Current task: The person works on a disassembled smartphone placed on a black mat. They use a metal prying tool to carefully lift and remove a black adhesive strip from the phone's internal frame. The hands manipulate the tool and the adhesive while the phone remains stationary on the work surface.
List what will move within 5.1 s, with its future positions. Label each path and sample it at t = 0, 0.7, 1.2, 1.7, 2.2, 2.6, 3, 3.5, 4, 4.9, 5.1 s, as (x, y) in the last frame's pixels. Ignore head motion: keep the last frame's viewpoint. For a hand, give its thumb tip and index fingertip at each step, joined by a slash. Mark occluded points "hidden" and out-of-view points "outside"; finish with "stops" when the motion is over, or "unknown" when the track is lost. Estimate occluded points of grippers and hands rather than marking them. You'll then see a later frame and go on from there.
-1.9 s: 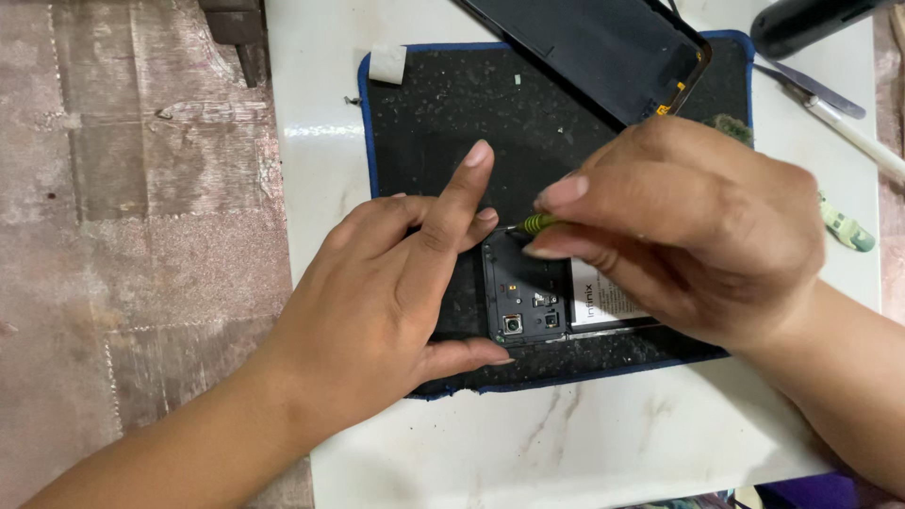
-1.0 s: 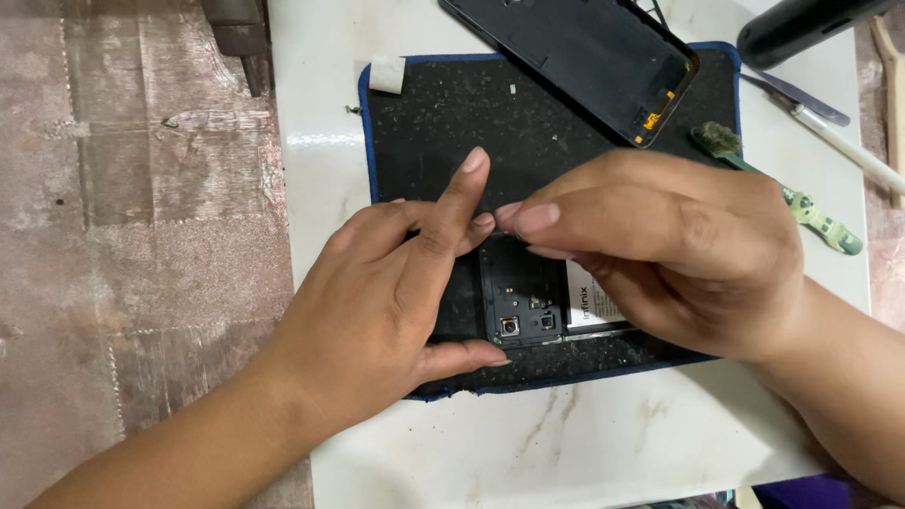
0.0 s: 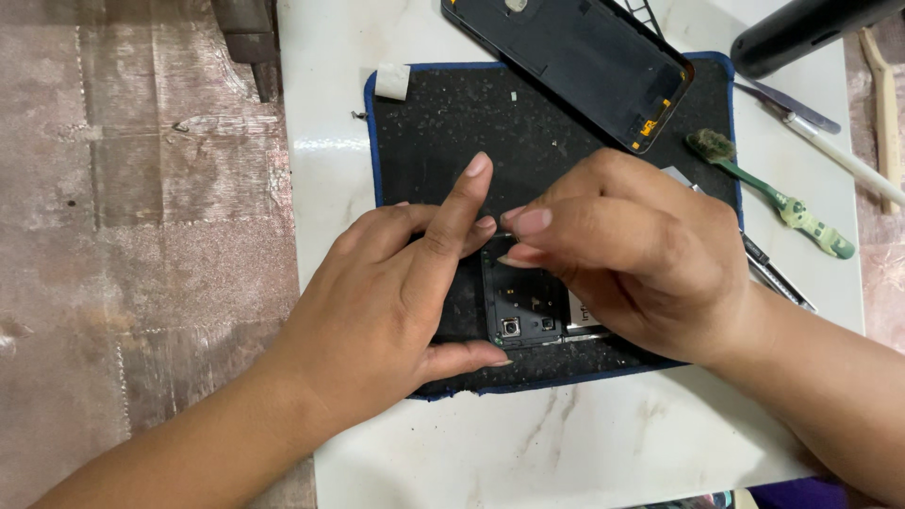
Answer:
green precision screwdriver: hidden hidden (569, 238) (845, 48) (743, 80) (727, 85) (739, 88) (752, 81) (751, 78) (791, 80) (755, 114)
black phone back cover: (573, 54) (573, 54) (573, 54) (573, 54) (573, 54) (629, 33) (650, 43) (658, 48) (650, 48) (610, 175) (587, 232)
left hand: (501, 370)/(473, 161) (504, 369)/(478, 158) (504, 371)/(475, 163) (507, 372)/(488, 158) (508, 371)/(493, 159) (507, 371)/(492, 161) (507, 374)/(491, 165) (509, 375)/(495, 166) (512, 380)/(498, 172) (499, 334)/(418, 145) (503, 354)/(436, 151)
right hand: (517, 238)/(528, 209) (555, 232)/(538, 217) (562, 247)/(579, 193) (834, 75)/(805, 68) (665, 103)/(727, 4) (633, 158)/outside (724, 81)/(745, 7) (713, 68)/(731, 2) (708, 72)/outside (721, 97)/(690, 73) (687, 131)/(654, 115)

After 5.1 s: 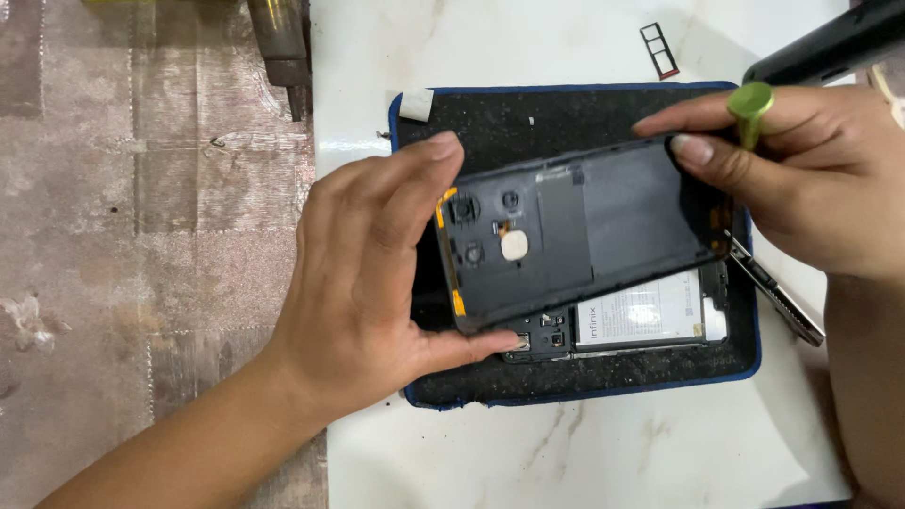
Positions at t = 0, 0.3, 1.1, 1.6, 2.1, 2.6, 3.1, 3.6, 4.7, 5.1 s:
green precision screwdriver: (749, 127) (716, 155) (672, 314) (643, 310) (665, 288) (653, 94) (654, 115) stops
black phone back cover: (584, 230) (581, 260) (576, 302) (575, 303) (578, 307) (582, 307) (539, 236) (525, 204) (535, 240) (582, 311)
left hand: (514, 358)/(447, 162) (519, 383)/(455, 158) (526, 402)/(499, 182) (528, 403)/(495, 188) (533, 411)/(498, 188) (525, 399)/(510, 190) (507, 353)/(387, 144) (497, 304)/(345, 124) (511, 321)/(512, 302) (575, 403)/(560, 399)
right hand: (686, 145)/(654, 132) (666, 174)/(635, 169) (618, 291)/(583, 253) (606, 274)/(556, 243) (621, 268)/(604, 237) (667, 111)/(640, 76) (764, 190)/(771, 156) (648, 352)/(645, 246) (665, 266)/(634, 186) (802, 209)/(799, 187)

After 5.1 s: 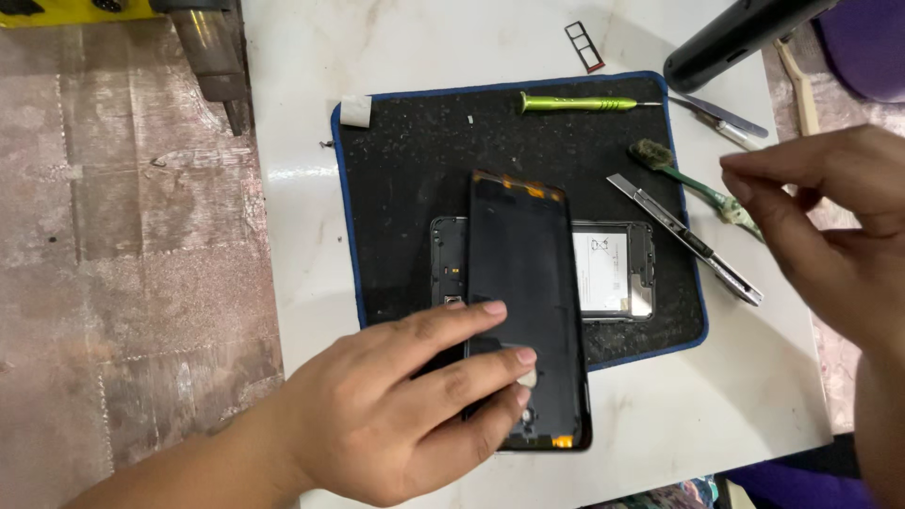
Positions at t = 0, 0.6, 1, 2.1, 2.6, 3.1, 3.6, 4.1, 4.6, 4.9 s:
metal utility knife: (686, 239) (676, 224) (659, 194) (606, 199) (609, 202) (613, 206) (613, 207) (612, 206) (613, 197) (612, 187)
left hand: (517, 400)/(501, 397) (510, 424)/(517, 388) (510, 473)/(498, 290) (515, 463)/(486, 267) (519, 460)/(486, 267) (516, 459)/(484, 268) (517, 457)/(486, 269) (519, 451)/(486, 267) (519, 444)/(488, 266) (521, 441)/(488, 268)
right hand: (730, 189)/(727, 167) (677, 239)/(669, 190) (664, 198)/(646, 166) (535, 228)/(505, 190) (530, 225)/(510, 193) (540, 235)/(505, 195) (539, 234)/(503, 198) (536, 232)/(500, 198) stops

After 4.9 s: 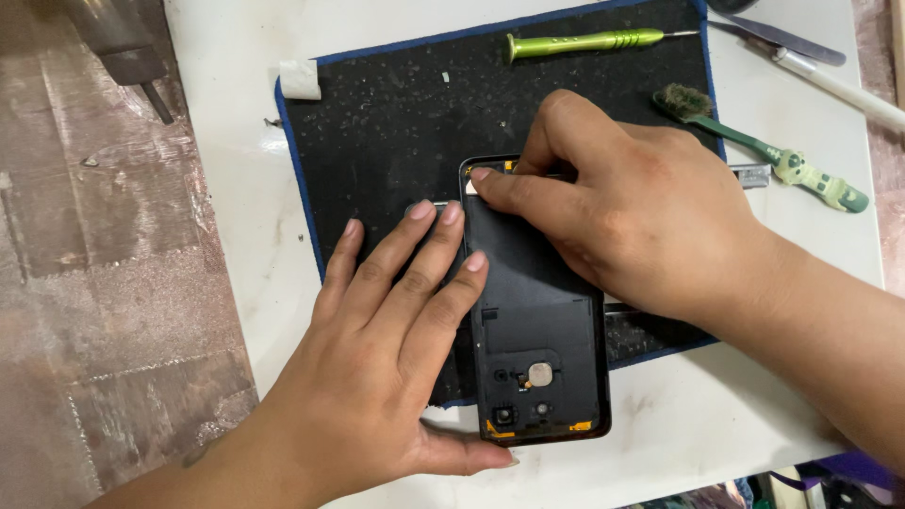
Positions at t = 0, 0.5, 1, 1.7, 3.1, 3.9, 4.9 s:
right hand: (539, 212)/(483, 180) (547, 213)/(482, 184) (546, 214)/(481, 184) (533, 216)/(478, 181) (533, 220)/(486, 170) (528, 204)/(489, 176) (484, 207)/(495, 187)

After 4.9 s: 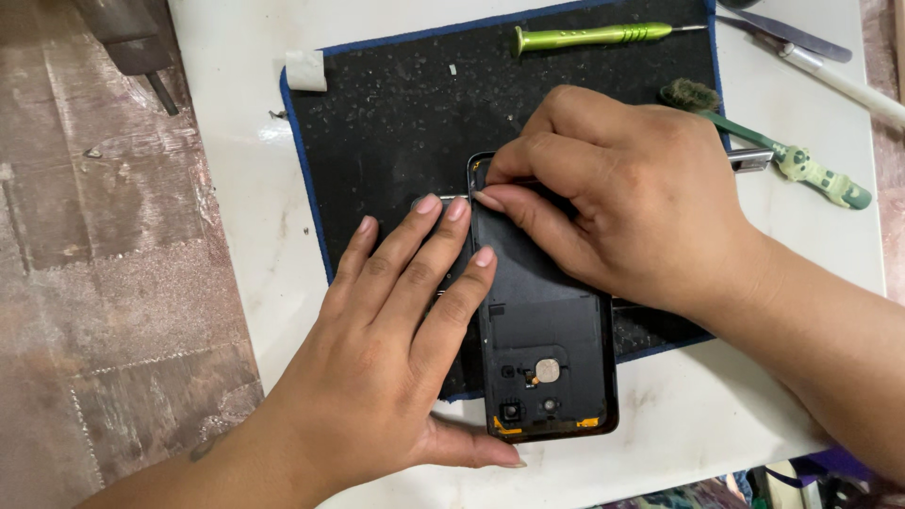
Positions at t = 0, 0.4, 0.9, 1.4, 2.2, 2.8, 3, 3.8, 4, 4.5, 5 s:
metal utility knife: (626, 173) (625, 169) (619, 173) (618, 169) (614, 167) (615, 183) (611, 184) (611, 182) (613, 178) (633, 175) (625, 174)
thin black adhesive strip: (477, 191) (476, 202) (480, 223) (480, 229) (475, 222) (470, 216) (470, 216) (469, 217) (469, 213) (480, 223) (478, 237)
right hand: (491, 197)/(502, 177) (496, 208)/(509, 192) (501, 226)/(513, 203) (504, 237)/(512, 211) (504, 219)/(499, 195) (539, 219)/(496, 190) (525, 219)/(492, 195) (494, 226)/(484, 204) (492, 219)/(491, 203) (493, 221)/(504, 210) (503, 239)/(509, 218)

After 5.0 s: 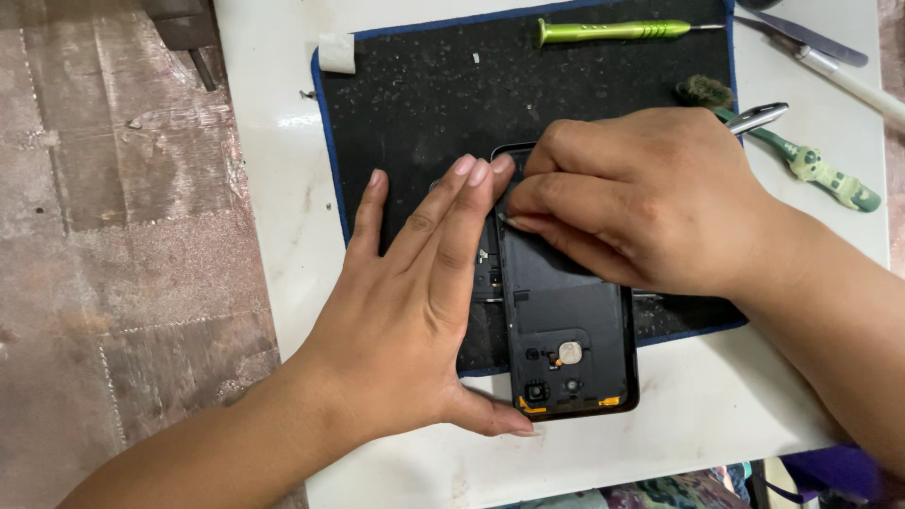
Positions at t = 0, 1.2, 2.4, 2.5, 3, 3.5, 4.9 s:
metal utility knife: (651, 161) (655, 216) hidden hidden hidden (660, 180) (663, 185)
thin black adhesive strip: (503, 219) (511, 293) (464, 236) (412, 199) (309, 120) stops
left hand: (528, 449)/(478, 175) (527, 439)/(472, 170) (466, 253)/(440, 234) (396, 215)/(375, 215) (239, 142)/(223, 124) (531, 383)/(476, 163) (534, 388)/(482, 154)
right hand: (528, 222)/(535, 201) (546, 311)/(536, 291) (564, 226)/(536, 212) (564, 207)/(551, 187) (603, 158)/(576, 137) (555, 204)/(534, 179) (550, 222)/(531, 200)

